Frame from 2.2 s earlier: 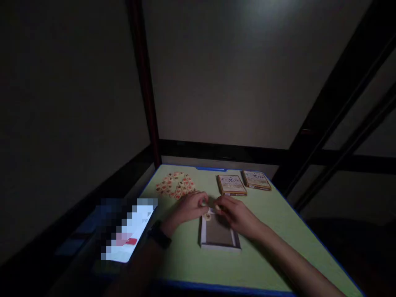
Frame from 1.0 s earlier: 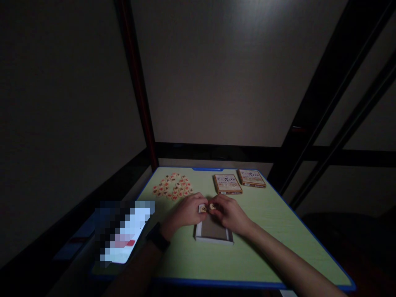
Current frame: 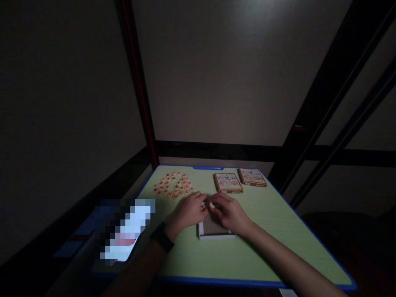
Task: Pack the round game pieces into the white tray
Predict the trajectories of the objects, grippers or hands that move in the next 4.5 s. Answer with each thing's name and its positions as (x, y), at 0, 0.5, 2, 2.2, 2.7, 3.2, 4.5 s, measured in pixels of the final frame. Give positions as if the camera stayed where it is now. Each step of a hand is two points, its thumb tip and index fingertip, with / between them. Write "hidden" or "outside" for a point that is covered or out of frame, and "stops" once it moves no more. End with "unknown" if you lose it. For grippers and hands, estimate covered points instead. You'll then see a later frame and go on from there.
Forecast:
round wooden game piece: (212, 205) (212, 205) (203, 206) stops
left hand: (204, 207)/(206, 205) (205, 209)/(206, 207) (198, 196)/(202, 204) (192, 191)/(196, 195) (187, 193)/(185, 192) (173, 184)/(174, 183) (196, 201)/(203, 203)
right hand: (214, 208)/(208, 206) (214, 207)/(207, 206) (206, 211)/(198, 206) (212, 208)/(203, 203) (222, 205)/(212, 203) (219, 206)/(212, 207) (204, 211)/(201, 210)

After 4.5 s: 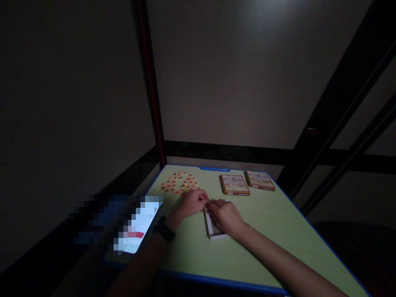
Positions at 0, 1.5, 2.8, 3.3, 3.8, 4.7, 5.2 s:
left hand: (202, 201)/(209, 203) (202, 203)/(209, 205) (195, 193)/(202, 192) (163, 192)/(170, 191) (170, 192)/(175, 190) (158, 185)/(163, 180) (166, 181)/(170, 177)
right hand: (210, 211)/(207, 210) (211, 210)/(207, 207) (220, 204)/(219, 196) (220, 199)/(221, 203) (220, 200)/(221, 204) stops

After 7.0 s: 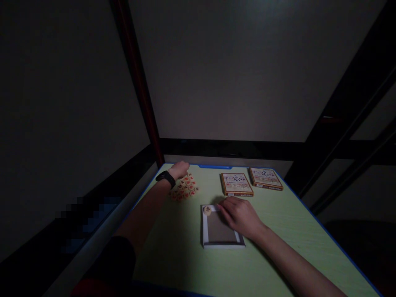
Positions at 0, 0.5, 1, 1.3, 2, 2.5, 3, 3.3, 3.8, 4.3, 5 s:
round wooden game piece: hidden hidden (218, 207) (220, 218) (214, 212) (213, 211) (213, 211) (213, 211) hidden hidden hidden
round wooden game piece: hidden hidden hidden hidden hidden hidden (213, 190) (216, 201) (217, 207) (214, 209) (213, 209)
left hand: (186, 172)/(187, 172) (229, 197)/(228, 182) (220, 216)/(217, 195) (220, 226)/(223, 203) (216, 187)/(208, 184) (223, 190)/(214, 188) (220, 193)/(213, 184) (219, 207)/(217, 186) (208, 217)/(212, 203) (209, 216)/(210, 207) (209, 217)/(211, 207)
right hand: (219, 205)/(221, 212) (226, 198)/(221, 185) (218, 214)/(211, 207) (221, 222)/(213, 216) (212, 217)/(217, 212) (214, 215)/(215, 210) (218, 204)/(219, 202) (221, 205)/(212, 195) (214, 215)/(216, 207) (212, 216)/(211, 207) (215, 214)/(212, 207)

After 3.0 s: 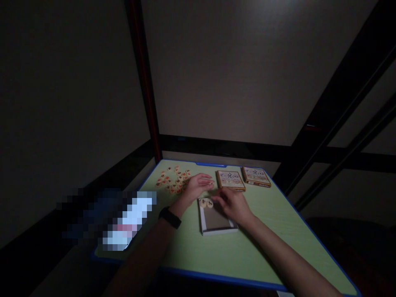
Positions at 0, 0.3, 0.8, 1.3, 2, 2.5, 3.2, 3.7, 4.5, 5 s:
round wooden game piece: (210, 184) (213, 194) (213, 200) (210, 202) stops
left hand: (216, 187)/(210, 179) (215, 199)/(214, 181) (205, 209)/(208, 196) (205, 209)/(207, 201) (205, 209)/(207, 201) (204, 208)/(208, 201) (205, 209)/(206, 202) (201, 197)/(204, 186) (156, 184)/(161, 184) (160, 172)/(162, 172)
right hand: (214, 197)/(215, 196) (217, 198)/(209, 189) (210, 207)/(212, 200) (208, 208)/(207, 201) (210, 206)/(208, 201) (214, 206)/(209, 201) (212, 206)/(208, 200) (212, 206)/(209, 201) (215, 197)/(215, 201) (215, 198)/(216, 203)

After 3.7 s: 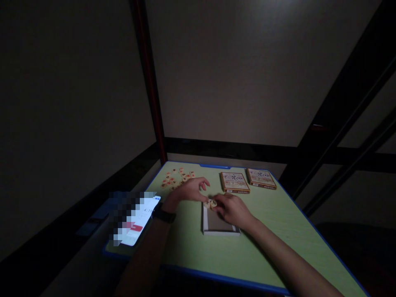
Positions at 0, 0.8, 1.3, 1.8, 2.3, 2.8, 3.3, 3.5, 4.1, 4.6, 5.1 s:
round wooden game piece: hidden hidden hidden hidden hidden (211, 205) (208, 207) (209, 209) (209, 216) (208, 213) (207, 210)
round wooden game piece: hidden hidden hidden hidden hidden (216, 204) (219, 200) stops
left hand: (205, 199)/(208, 187) (162, 185)/(166, 186) (165, 174)/(168, 174) (167, 178)/(170, 177) (217, 201)/(218, 200) (214, 209)/(209, 212) (208, 212)/(209, 211) (208, 215)/(211, 210) (208, 221)/(209, 213) (207, 216)/(212, 213) (206, 214)/(211, 202)
right hand: (216, 207)/(213, 203) (219, 199)/(218, 202) (218, 199)/(220, 205) (218, 200)/(219, 204) (215, 199)/(215, 193) (214, 212)/(212, 200) (218, 207)/(215, 198) (218, 206)/(216, 197) stops

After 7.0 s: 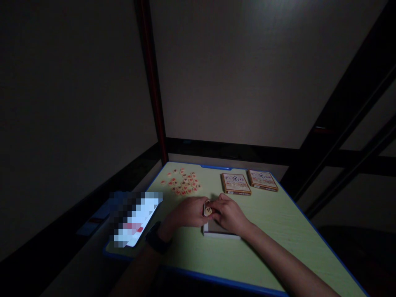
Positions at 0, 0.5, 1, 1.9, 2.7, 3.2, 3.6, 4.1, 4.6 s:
round wooden game piece: hidden hidden hidden hidden hidden hidden hidden (218, 187) (222, 194)
left hand: (212, 217)/(206, 213) (203, 209)/(206, 199) (172, 188)/(175, 186) (173, 169)/(178, 166) (187, 174)/(185, 174) (183, 175)/(187, 175) (183, 177)/(186, 176) (220, 189)/(219, 184) (215, 185)/(211, 183)
right hand: (207, 217)/(205, 210) (208, 217)/(205, 206) (226, 191)/(222, 194) (222, 197)/(223, 202) (222, 197)/(223, 202) (222, 197)/(223, 203) (222, 197)/(223, 202) (221, 199)/(220, 183) (223, 198)/(217, 192)

